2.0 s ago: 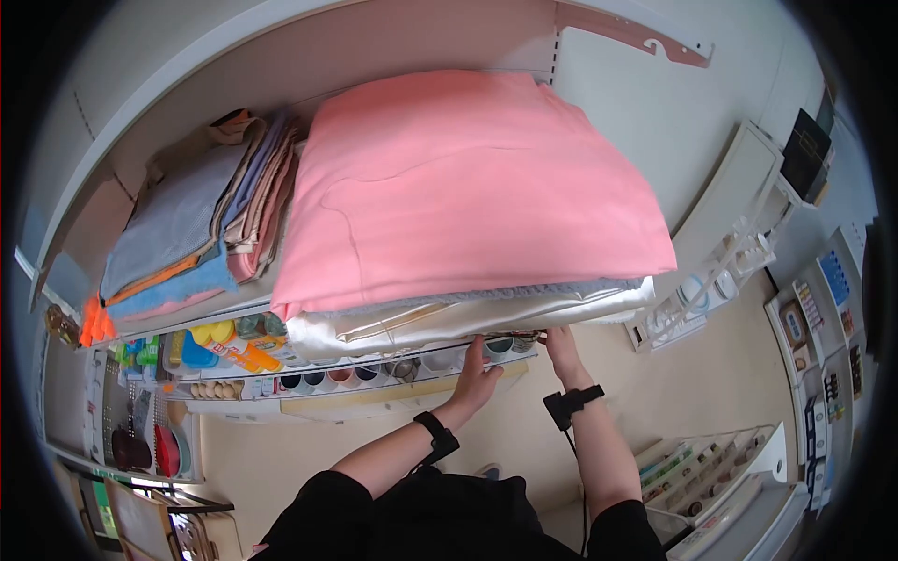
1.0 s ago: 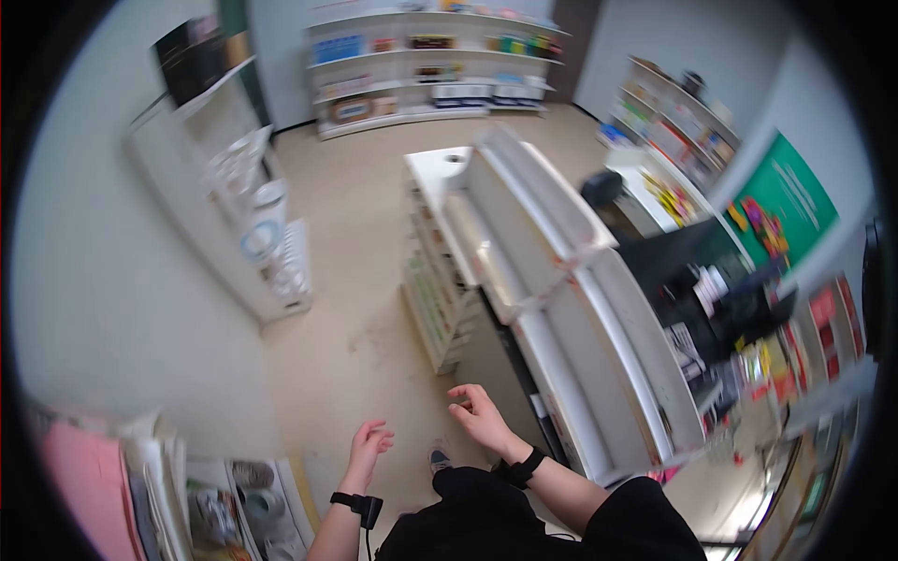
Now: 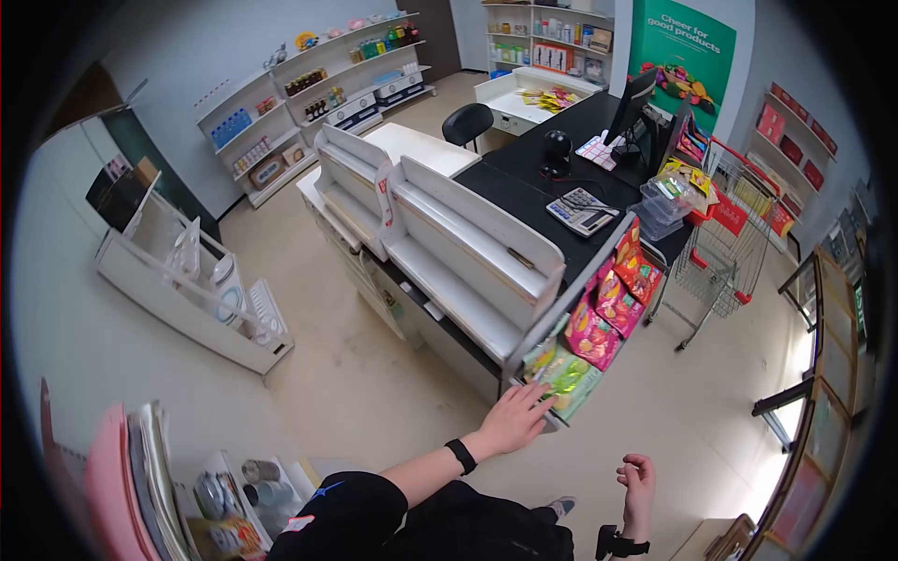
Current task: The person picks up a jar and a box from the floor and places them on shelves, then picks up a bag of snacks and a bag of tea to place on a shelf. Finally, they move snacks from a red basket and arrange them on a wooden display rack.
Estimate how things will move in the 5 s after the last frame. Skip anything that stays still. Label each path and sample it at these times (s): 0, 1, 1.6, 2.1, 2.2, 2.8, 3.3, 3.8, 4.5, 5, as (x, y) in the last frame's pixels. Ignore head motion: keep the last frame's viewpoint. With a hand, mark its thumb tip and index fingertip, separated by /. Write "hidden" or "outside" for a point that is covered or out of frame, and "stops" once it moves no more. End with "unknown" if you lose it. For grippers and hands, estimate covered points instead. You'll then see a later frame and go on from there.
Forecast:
red plastic basket: (683, 189) (683, 189) (687, 192) (690, 205) (698, 214) (720, 223) (752, 237) (784, 311) (766, 332) (755, 349)
yellow Nabati wafer pack: hidden (733, 178) (730, 172) (724, 185) (731, 193) (752, 229) (772, 253) (811, 344) (769, 332) (772, 362)
slim yellow snack packet: hidden hidden (701, 167) (697, 179) (705, 186) (726, 195) (766, 221) (806, 319) (784, 349) (771, 369)
left hand: (542, 420)/(553, 400) (720, 303)/(724, 297) (705, 212)/(691, 218) (706, 229)/(697, 227) (712, 234)/(698, 229) (728, 236)/(715, 231) (753, 247)/(744, 238) (781, 287)/(777, 287) (762, 290)/(763, 300) (757, 306)/(758, 314)
right hand: (628, 465)/(629, 457) (782, 384)/(781, 381) (781, 289)/(778, 288) (767, 247)/(764, 245) (760, 238)/(756, 236) (751, 225)/(741, 226) (773, 260)/(769, 259) (807, 338)/(804, 339) (775, 329)/(774, 337) (781, 348)/(779, 355)

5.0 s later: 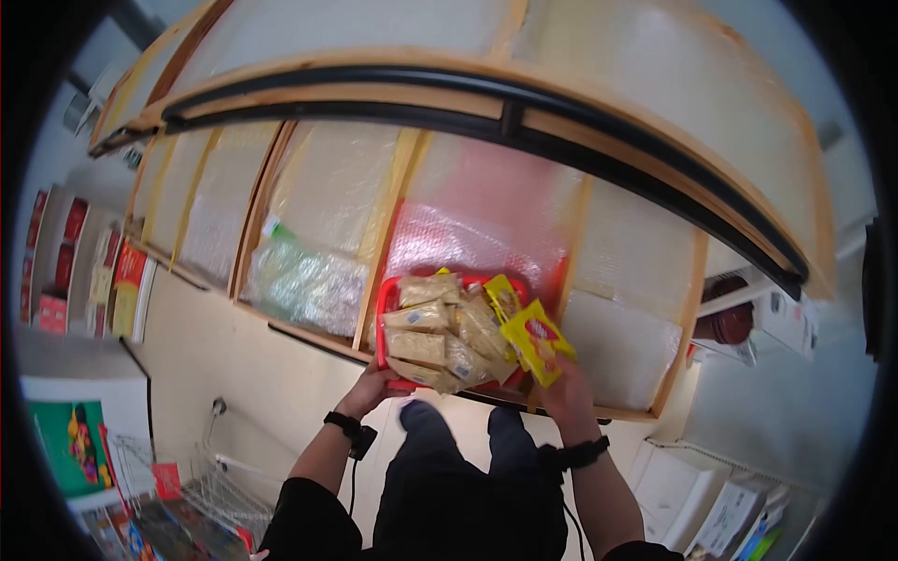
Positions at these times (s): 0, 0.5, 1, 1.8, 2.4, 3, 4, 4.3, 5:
yellow Nabati wafer pack: (537, 341) (493, 255) stops
slim yellow snack packet: (502, 299) (534, 318) (539, 265) (537, 281) stops
clear beige snack packet: hidden hidden (429, 367) (590, 383) (574, 385) (563, 387) stops
clear beige snack packet: hidden hidden hidden (583, 375) (582, 368) (567, 360) (575, 364) stops
clear beige snack packet: hidden hidden hidden (448, 354) (448, 354) (448, 354) (543, 405) (578, 341) (575, 339)
clear beige snack packet: hidden hidden hidden (432, 363) (432, 363) (432, 363) (550, 415) (560, 408) (581, 322)
left hand: (397, 379)/(400, 357) (432, 379)/(439, 337) (430, 369)/(411, 355) (554, 391)/(553, 373) (576, 404)/(583, 383) (552, 419)/(559, 396) (534, 409)/(536, 392) (548, 399)/(547, 386) (586, 372)/(591, 345)
right hand: (555, 358)/(544, 341) (515, 359)/(535, 332) (511, 300)/(513, 287) (593, 396)/(594, 383) (595, 378)/(593, 365) (578, 367)/(573, 350) (566, 400)/(568, 386) (595, 342)/(596, 331) (601, 321)/(599, 314)

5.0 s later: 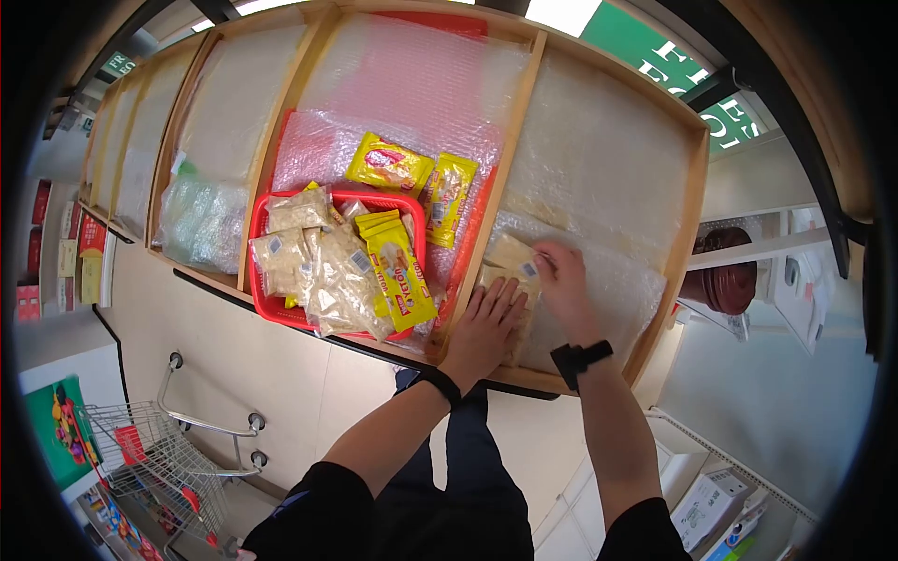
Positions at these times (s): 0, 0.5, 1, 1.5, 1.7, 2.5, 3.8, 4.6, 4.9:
clear beige snack packet: hidden hidden hidden (309, 308) (307, 333) (534, 227) stops
clear beige snack packet: hidden hidden hidden hidden (303, 351) (470, 352) (544, 361) stops
clear beige snack packet: hidden hidden hidden (338, 253) (338, 253) (338, 253) (327, 274) (482, 387) (566, 314)
left hand: (516, 332)/(524, 294) (357, 286)/(316, 243) (355, 281)/(330, 281) (266, 281)/(261, 283) (257, 324)/(253, 324) (462, 350)/(447, 338) (336, 284)/(334, 246) (452, 394)/(457, 373) (353, 352)/(347, 315)
right hand: (543, 260)/(541, 251) (432, 332)/(433, 306) (395, 279)/(384, 252) (333, 331)/(341, 295) (338, 357)/(345, 331) (544, 286)/(556, 258) (574, 343)/(569, 319) (520, 389)/(525, 374) (585, 318)/(588, 304)

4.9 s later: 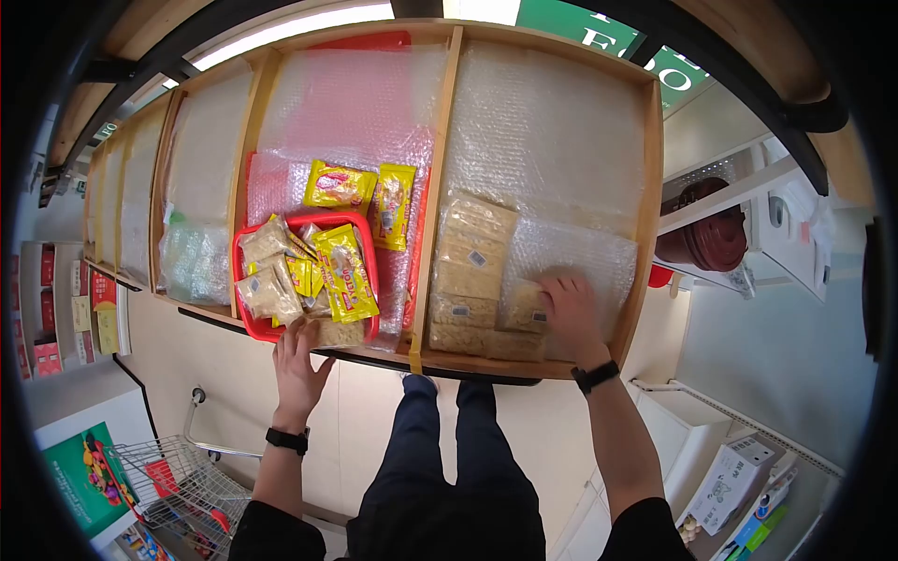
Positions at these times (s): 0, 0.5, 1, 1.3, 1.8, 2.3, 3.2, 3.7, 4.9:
clear beige snack packet: (335, 332) (365, 375) (538, 262) stops
clear beige snack packet: (267, 293) (267, 293) (267, 293) (267, 291) (374, 362) (539, 241) stops
clear beige snack packet: hidden (319, 328) (319, 328) (319, 328) (319, 328) (321, 330) (570, 352) (580, 352) (580, 352)
clear beige snack packet: hidden hidden hidden hidden hidden (278, 286) (280, 285) (275, 295) (588, 328)
left hand: (326, 357)/(313, 324) (323, 376)/(337, 353) (273, 321)/(250, 291) (265, 319)/(247, 291) (339, 365)/(349, 347) (323, 350)/(324, 331) (303, 312)/(275, 293) (274, 315)/(268, 310) (270, 275)/(259, 247)
right hand: (546, 298)/(547, 283) (497, 349)/(503, 312) (561, 261)/(561, 248) (547, 278)/(552, 257) (409, 372)/(409, 342) (559, 240)/(561, 228) (588, 350)/(585, 342) (573, 358)/(571, 341) (521, 360)/(525, 340)

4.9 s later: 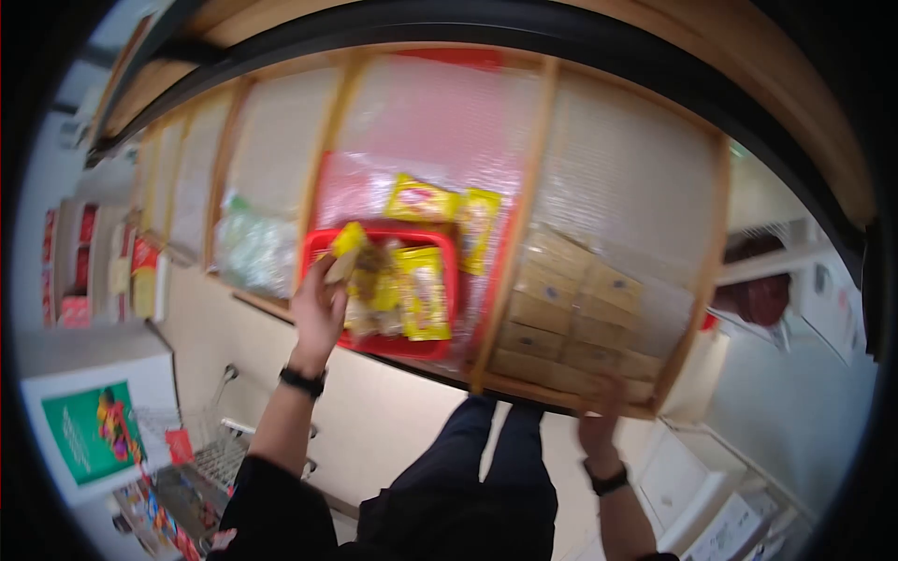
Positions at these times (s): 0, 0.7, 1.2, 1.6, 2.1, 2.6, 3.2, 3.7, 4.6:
clear beige snack packet: (341, 266) (630, 357) (652, 348) stops
clear beige snack packet: hidden hidden (366, 324) (350, 327) (536, 367) (660, 323) stops
left hand: (350, 287)/(341, 257) (564, 377)/(562, 369) (407, 349)/(399, 335) (362, 335)/(344, 323) (508, 363)/(516, 346) (607, 336)/(625, 304) (405, 336)/(384, 320) (368, 339)/(345, 303) (568, 394)/(562, 383)
right hand: (580, 397)/(588, 380) (644, 369)/(642, 360) (617, 349)/(639, 319) (571, 374)/(584, 355) (530, 401)/(522, 373) (639, 341)/(654, 309) (577, 355)/(593, 325) (477, 390)/(480, 359) (565, 421)/(586, 377)

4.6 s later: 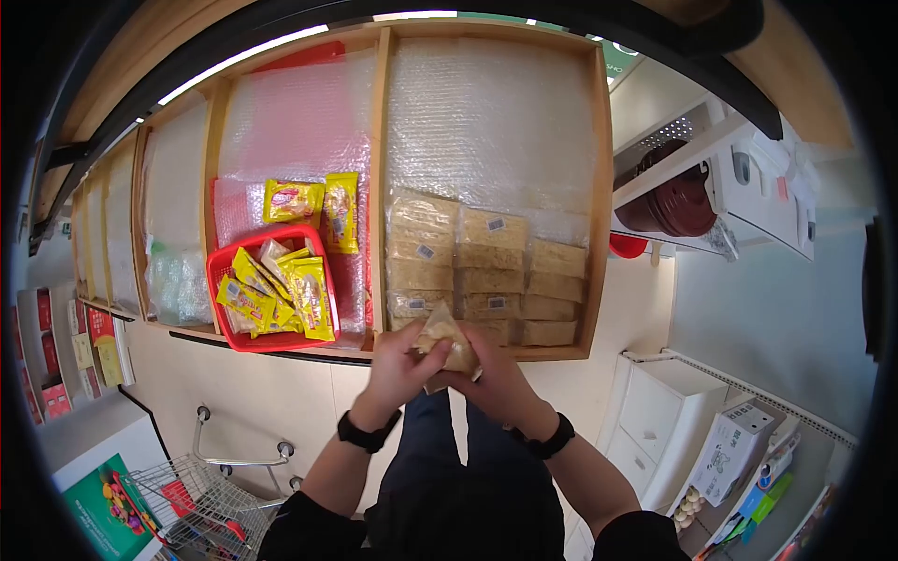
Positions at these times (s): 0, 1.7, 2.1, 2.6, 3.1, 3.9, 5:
clear beige snack packet: (446, 344) (507, 302) (554, 225) (547, 219) stops
clear beige snack packet: hidden hidden (233, 325) (217, 339) (413, 356) (463, 345) hidden
left hand: (444, 346)/(435, 337) (247, 308)/(243, 292) (215, 336)/(218, 332) (200, 372)/(203, 362) (374, 355)/(378, 346) (393, 357)/(393, 349) (244, 315)/(220, 310)
right hand: (447, 375)/(457, 325) (508, 327)/(522, 290) (575, 248)/(571, 216) (546, 236)/(554, 208) (442, 343)/(443, 330) (481, 356)/(482, 343) (552, 340)/(552, 314)

